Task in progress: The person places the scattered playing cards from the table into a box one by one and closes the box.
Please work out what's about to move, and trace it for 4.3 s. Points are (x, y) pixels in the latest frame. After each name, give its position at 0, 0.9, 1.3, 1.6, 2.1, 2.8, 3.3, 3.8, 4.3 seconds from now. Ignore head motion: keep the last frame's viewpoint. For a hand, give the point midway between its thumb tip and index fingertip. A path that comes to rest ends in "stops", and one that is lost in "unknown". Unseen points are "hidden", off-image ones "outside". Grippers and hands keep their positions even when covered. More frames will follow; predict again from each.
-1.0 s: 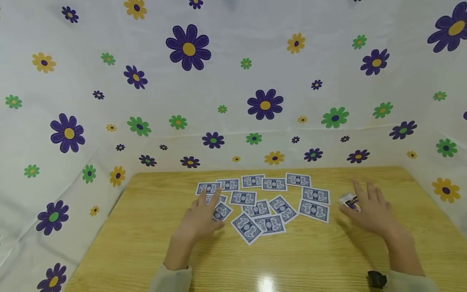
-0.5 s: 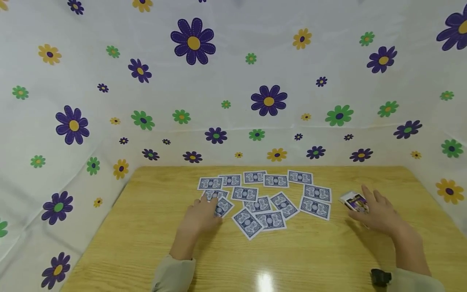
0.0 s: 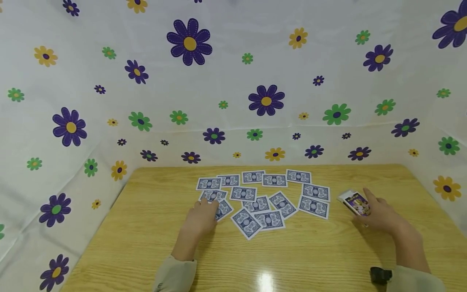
purple playing card box: (357, 203) (353, 204) (348, 200) (346, 197) (340, 195) (332, 201) (323, 200) (310, 193) (294, 195)
blue-backed playing card: (220, 208) (220, 217) (220, 217) (221, 216) (222, 218) (224, 222) (226, 214) (232, 187) (242, 180)
left hand: (210, 210) (207, 215) (208, 217) (208, 218) (208, 217) (211, 213) (213, 200) (215, 185) (219, 176)
right hand: (343, 198) (342, 202) (337, 201) (336, 198) (329, 195) (321, 199) (313, 197) (300, 191) (287, 194)

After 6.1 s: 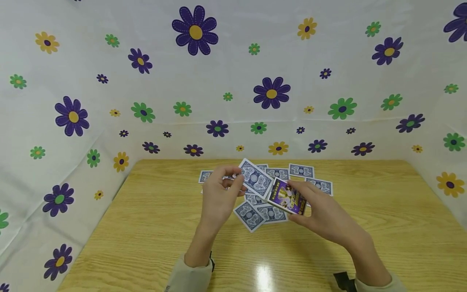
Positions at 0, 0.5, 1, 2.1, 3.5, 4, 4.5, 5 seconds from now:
blue-backed playing card: (255, 178) (257, 179) (262, 181) (277, 188) hidden hidden hidden hidden
left hand: (235, 173) (237, 175) (241, 175) (255, 183) (268, 187) (260, 188) (245, 182) (239, 200)

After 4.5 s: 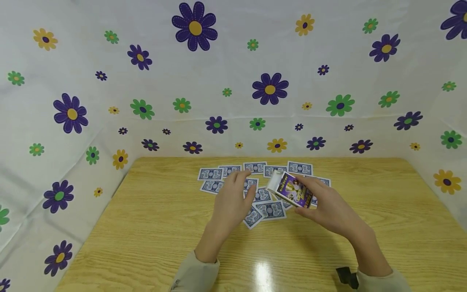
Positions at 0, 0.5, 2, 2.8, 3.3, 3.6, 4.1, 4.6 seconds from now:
blue-backed playing card: (250, 215) (250, 215) (243, 220) (245, 215) (240, 205) (239, 204) (242, 191) (242, 182)
left hand: (245, 177) (239, 195) (231, 211) (231, 204) (230, 190) (228, 190) (226, 184) (226, 179)

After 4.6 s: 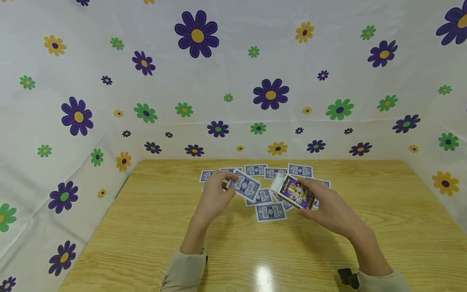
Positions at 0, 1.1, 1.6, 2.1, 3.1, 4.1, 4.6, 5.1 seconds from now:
purple playing card box: (296, 193) (293, 195) (292, 196) (291, 197) (289, 199) stops
blue-backed playing card: (244, 185) (250, 178) (252, 180) (252, 182) (254, 185) (256, 187) stops
left hand: (228, 182) (232, 174) (234, 176) (236, 176) stops
right hand: (287, 192) (283, 194) (282, 195) (282, 195) (280, 197) stops

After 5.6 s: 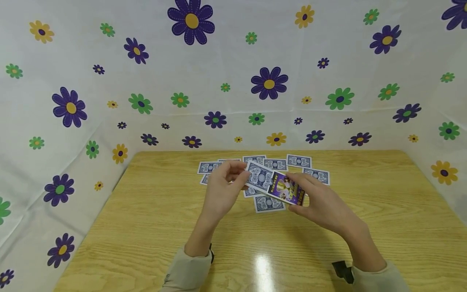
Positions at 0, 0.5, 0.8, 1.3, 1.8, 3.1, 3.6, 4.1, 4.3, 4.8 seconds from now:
purple playing card box: (286, 190) (287, 189) (287, 188) (288, 188) (288, 187) (290, 186) (297, 181) (300, 180) (303, 179) (305, 178)
blue-backed playing card: (261, 178) (271, 180) (271, 179) (276, 181) (283, 184) hidden hidden hidden hidden hidden
left hand: (241, 169) (248, 173) (251, 174) (255, 175) (260, 179) (265, 181) (236, 163) (238, 168) (240, 171) (237, 173)
right hand: (277, 188) (278, 187) (278, 186) (279, 186) (279, 186) (281, 186) (287, 181) (290, 180) (293, 179) (295, 179)

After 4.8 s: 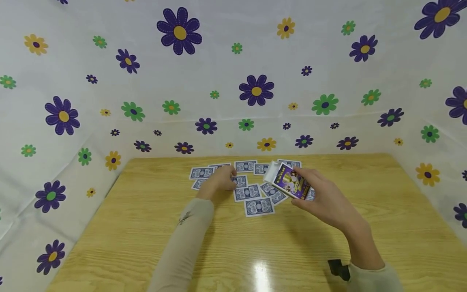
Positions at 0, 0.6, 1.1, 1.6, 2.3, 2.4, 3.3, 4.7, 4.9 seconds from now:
purple playing card box: (292, 182) (290, 183) (291, 183) (290, 183) (287, 185) (286, 185) (280, 190) stops
blue-backed playing card: (236, 182) (237, 184) (240, 186) (236, 175) (239, 171) (239, 173) (238, 181) (241, 174) (242, 175)
left hand: (229, 178) (230, 180) (234, 181) (231, 165) (223, 160) (222, 160) (226, 169) stops
right hand: (282, 182) (282, 183) (282, 183) (282, 183) (278, 185) (278, 185) (270, 189) stops

